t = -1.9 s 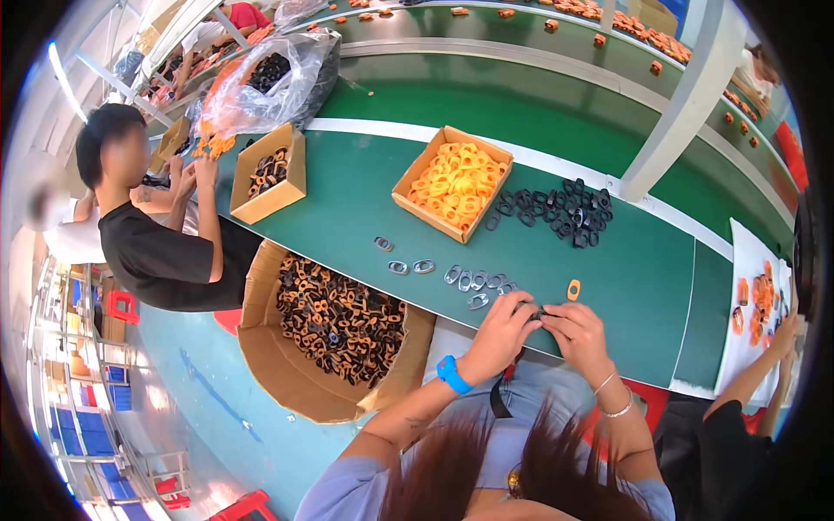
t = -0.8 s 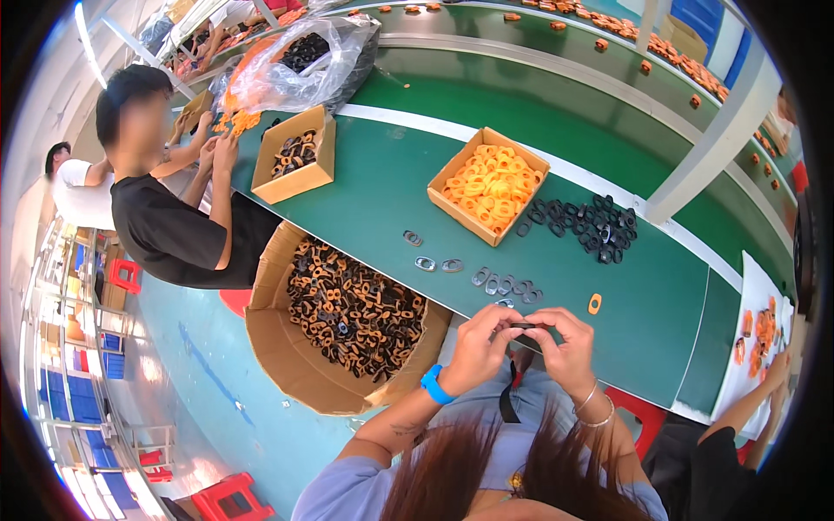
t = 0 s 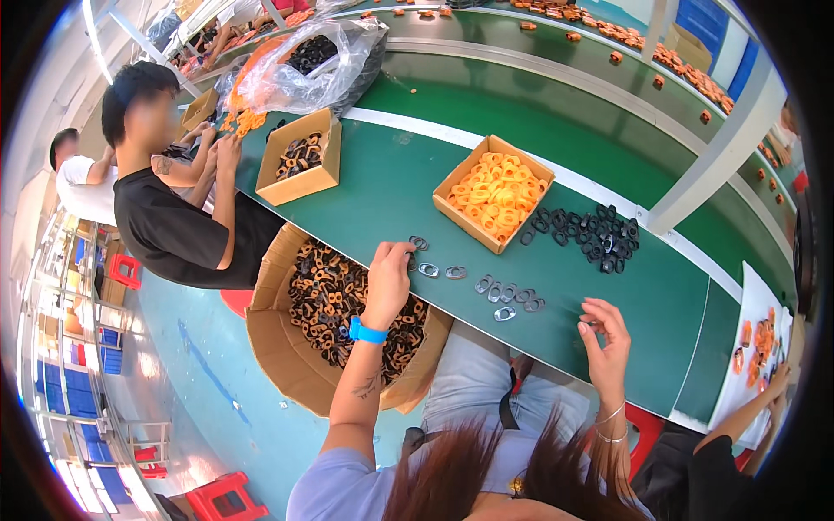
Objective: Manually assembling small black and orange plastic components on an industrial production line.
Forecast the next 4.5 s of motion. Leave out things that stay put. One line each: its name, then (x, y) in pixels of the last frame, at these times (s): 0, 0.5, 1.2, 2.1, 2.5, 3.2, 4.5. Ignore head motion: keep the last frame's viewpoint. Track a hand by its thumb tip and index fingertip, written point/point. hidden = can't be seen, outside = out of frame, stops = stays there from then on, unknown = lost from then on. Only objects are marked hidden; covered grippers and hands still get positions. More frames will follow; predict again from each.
black oval plastic part: hidden hidden hidden hidden hidden (569, 327) (608, 326)
left hand: (406, 257)/(412, 244) (415, 265)/(410, 249) (412, 267)/(411, 247) (413, 271)/(414, 249) (518, 307)/(527, 291) (520, 316)/(532, 308) (556, 328)/(565, 309)
right hand: (582, 325)/(584, 308) (587, 324)/(587, 312) (590, 324)/(590, 313) (596, 331)/(594, 322) (606, 293)/(605, 283) (569, 331)/(579, 324) (613, 325)/(610, 319)

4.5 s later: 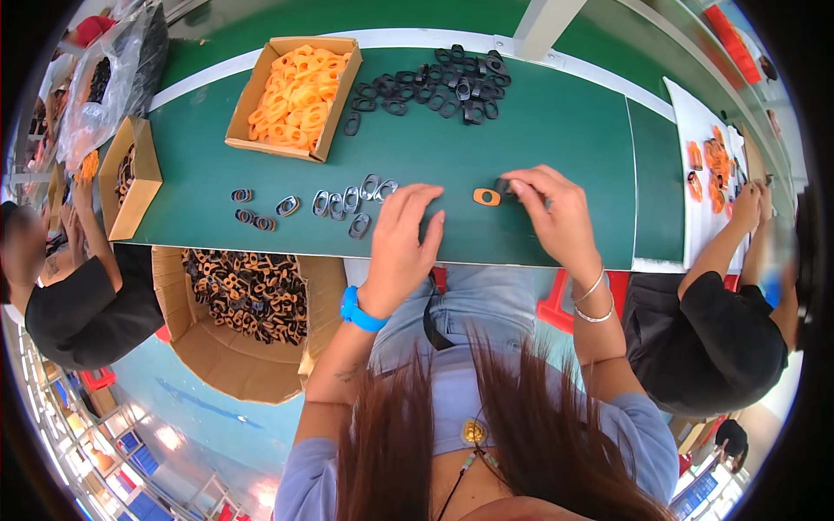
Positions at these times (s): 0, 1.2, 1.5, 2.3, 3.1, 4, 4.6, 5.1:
orange oval plastic insert: (486, 197) (462, 215) (453, 220) (421, 236) hidden hidden hidden hidden
black oval plastic part: (506, 189) (480, 213) (470, 213) (447, 228) (288, 205) stops
orange oval plastic insert: hidden hidden hidden hidden hidden (341, 130) (341, 130) (359, 135)
orange oval plastic insert: hidden hidden hidden hidden hidden (447, 224) (387, 253) (384, 255)
left hand: (437, 215)/(437, 189) (452, 232)/(449, 216) (454, 233)/(452, 217) (437, 233)/(434, 218) (288, 208)/(278, 194) (437, 190)/(454, 192) (375, 218)/(398, 230) (412, 238)/(422, 244)
right hand: (511, 185)/(504, 179) (485, 225)/(478, 202) (476, 226)/(469, 204) (453, 234)/(454, 214) (320, 95)/(311, 88) (455, 217)/(466, 201) (469, 173)/(465, 160) (371, 131)/(369, 123)

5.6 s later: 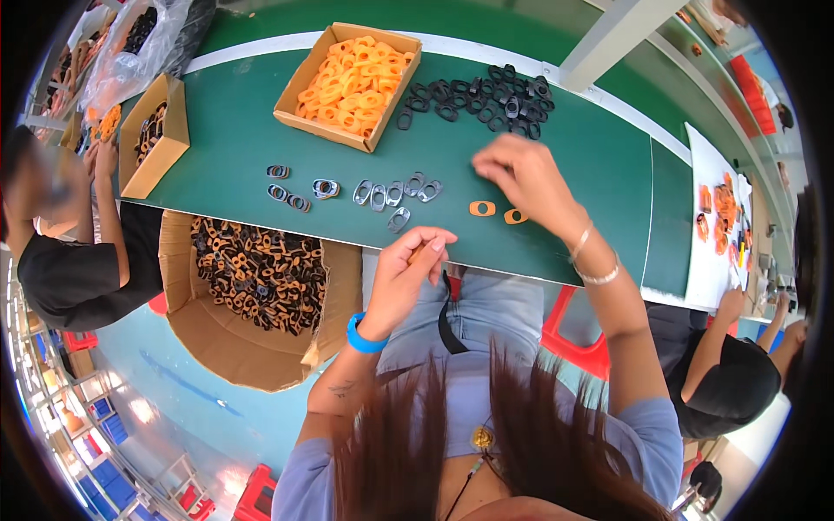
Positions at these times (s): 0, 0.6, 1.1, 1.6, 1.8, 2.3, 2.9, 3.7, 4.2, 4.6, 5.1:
orange oval plastic insert: (482, 208) (482, 208) (482, 208) (482, 208) (482, 208) (482, 208) (482, 208) (482, 208) (471, 194) (456, 199) (456, 197)
bunch of assembled black oval parts: (397, 195) (364, 196) (364, 197) (364, 198) (397, 193) (296, 157) (214, 277) hidden hidden hidden hidden
black oval plastic part: hidden hidden hidden hidden hidden hidden hidden hidden hidden (537, 189) (540, 212)
left hand: (440, 239)/(451, 237) (243, 220)/(242, 210) (253, 234)/(259, 224) (223, 310)/(223, 301) (266, 232)/(254, 221) (303, 177)/(293, 156) (227, 274)/(216, 267) (344, 159)/(311, 130) (470, 214)/(464, 186) (457, 211)/(452, 188) (499, 224)/(498, 201)
right hand: (481, 169)/(478, 163) (368, 251)/(339, 198) (280, 182)/(276, 171) (271, 262)/(246, 222) (398, 213)/(410, 150) (311, 190)/(296, 163) (316, 237)/(306, 224) (487, 125)/(493, 91) (483, 182)/(486, 160) (534, 197)/(530, 174) (538, 223)/(538, 203)

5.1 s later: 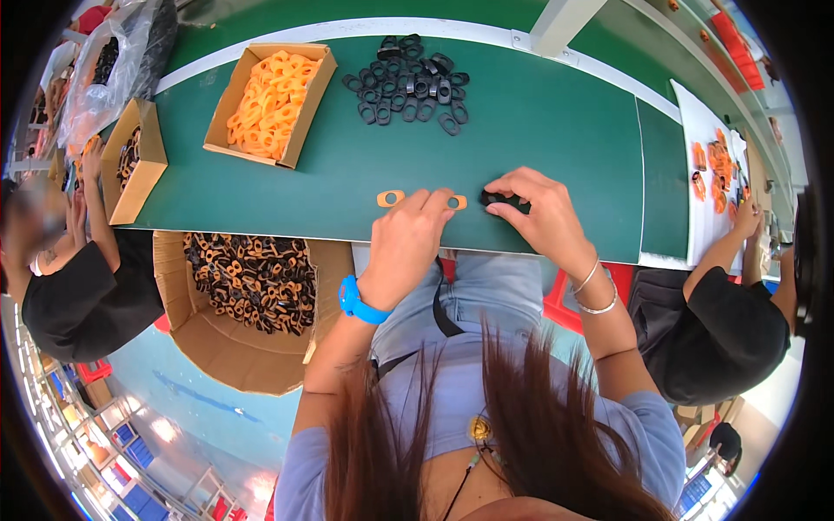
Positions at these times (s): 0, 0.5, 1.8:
black oval plastic part: (494, 198) (459, 203) (456, 205)
right hand: (494, 210)/(491, 188) (462, 215)/(457, 197) (480, 203)/(462, 186)

